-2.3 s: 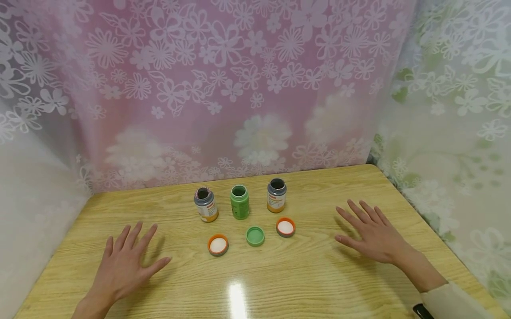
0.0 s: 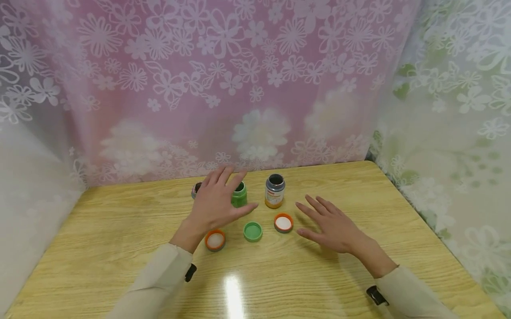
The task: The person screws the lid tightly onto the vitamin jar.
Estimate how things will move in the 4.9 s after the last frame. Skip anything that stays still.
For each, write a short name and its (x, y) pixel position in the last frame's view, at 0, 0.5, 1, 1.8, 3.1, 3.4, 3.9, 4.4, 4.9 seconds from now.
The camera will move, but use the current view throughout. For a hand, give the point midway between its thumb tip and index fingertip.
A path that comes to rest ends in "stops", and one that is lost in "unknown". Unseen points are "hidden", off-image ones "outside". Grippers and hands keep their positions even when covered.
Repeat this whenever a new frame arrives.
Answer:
left hand: (256, 186) (283, 174) (282, 176) (279, 185) (283, 186) stops

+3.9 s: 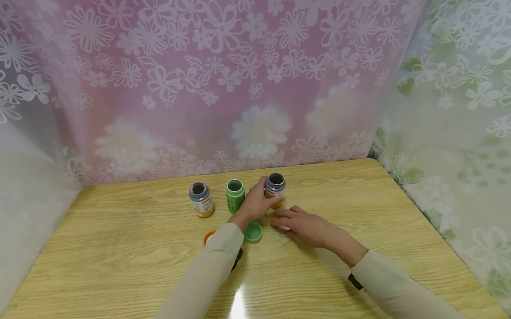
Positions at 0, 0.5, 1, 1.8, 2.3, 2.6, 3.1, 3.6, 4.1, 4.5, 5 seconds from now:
gray jar lid with orange and white interior: (282, 223) (283, 225) (290, 216) (293, 174) (279, 166) (277, 168) (278, 175) stops
right hand: (283, 228) (287, 229) (288, 220) (289, 177) (282, 168) (279, 166) (280, 173) (280, 176) (281, 175) (278, 170) (276, 180)

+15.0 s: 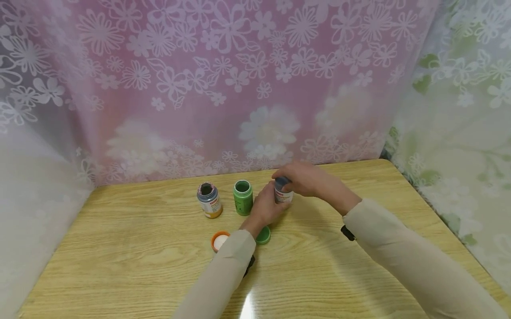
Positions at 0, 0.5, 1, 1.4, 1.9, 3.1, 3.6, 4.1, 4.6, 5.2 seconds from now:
left hand: (290, 192) (291, 193) (291, 195) (291, 194) (292, 193) (258, 188) (245, 192) (229, 197) (222, 201) (221, 200)
right hand: (283, 185) (281, 185) (281, 184) (280, 184) (280, 185) (278, 190) (264, 216) (256, 233) (252, 236) (256, 239)

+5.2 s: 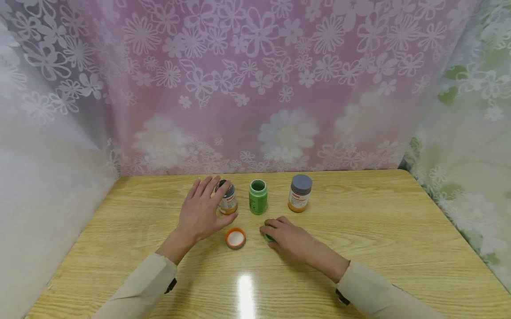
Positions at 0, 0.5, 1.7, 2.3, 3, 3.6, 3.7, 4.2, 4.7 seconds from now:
green jar lid: (270, 235) (273, 234) (281, 233) (282, 236) (280, 208) (270, 188) (269, 186) (263, 175) (261, 174)
left hand: (239, 197) (249, 189) (264, 192) (265, 196) stops
right hand: (270, 237) (274, 236) (281, 237) (281, 238) (277, 210) (266, 191) (265, 189) (260, 176) (257, 171)

